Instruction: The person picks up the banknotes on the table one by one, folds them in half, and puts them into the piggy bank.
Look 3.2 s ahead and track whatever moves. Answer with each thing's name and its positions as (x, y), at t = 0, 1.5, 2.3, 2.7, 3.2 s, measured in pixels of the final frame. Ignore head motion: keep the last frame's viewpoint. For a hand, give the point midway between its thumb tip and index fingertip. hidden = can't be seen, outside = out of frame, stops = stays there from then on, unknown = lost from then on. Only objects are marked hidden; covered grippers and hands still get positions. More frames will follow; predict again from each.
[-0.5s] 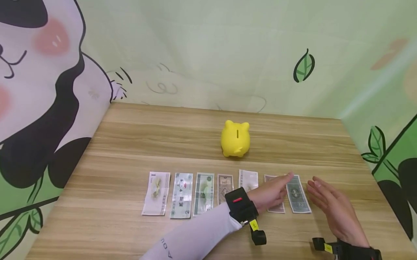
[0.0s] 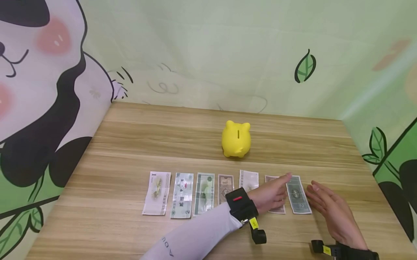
dark green banknote: (298, 194) (298, 188) (289, 175) (280, 164) hidden
left hand: (281, 173) (279, 169) (275, 164) (265, 156) unknown
right hand: (302, 179) (302, 176) (289, 167) (280, 157) unknown

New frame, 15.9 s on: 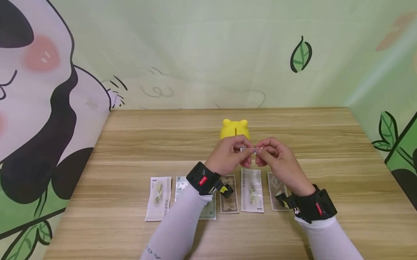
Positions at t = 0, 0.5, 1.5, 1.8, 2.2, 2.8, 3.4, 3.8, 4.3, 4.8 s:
dark green banknote: (253, 149) (254, 149) (256, 147) (257, 146) (257, 144) (252, 140) (251, 135) (252, 135) (249, 135) (248, 139)
yellow piggy bank: (235, 132) (235, 132) (235, 136) (237, 139) (243, 145) stops
left hand: (248, 150) (249, 148) (240, 139) (244, 144) (249, 150) stops
right hand: (250, 147) (252, 147) (256, 144) (256, 142) (256, 140) (248, 132) (241, 132) (241, 132) (238, 133) (242, 131)

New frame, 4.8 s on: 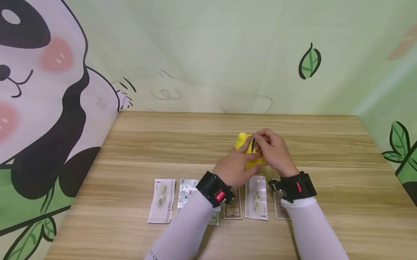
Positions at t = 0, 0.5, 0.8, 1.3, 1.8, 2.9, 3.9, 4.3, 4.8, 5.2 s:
right hand: (248, 135) (248, 138) (247, 140) (246, 144) (247, 146) (248, 143) (244, 139) stops

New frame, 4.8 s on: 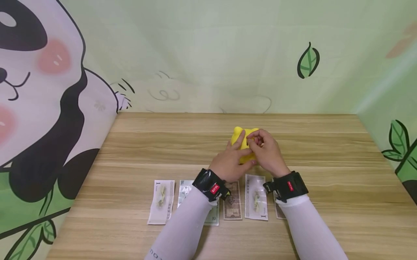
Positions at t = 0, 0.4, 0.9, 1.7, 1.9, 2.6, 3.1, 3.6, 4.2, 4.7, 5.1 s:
left hand: (251, 153) (251, 152) (251, 152) (250, 153) (250, 154) (204, 156) (168, 172) (153, 181) (153, 184) (155, 189) (157, 185)
right hand: (243, 139) (243, 139) (243, 140) (243, 141) (242, 141) (212, 157) (184, 185) (172, 202) (169, 207) (169, 207) (175, 199)

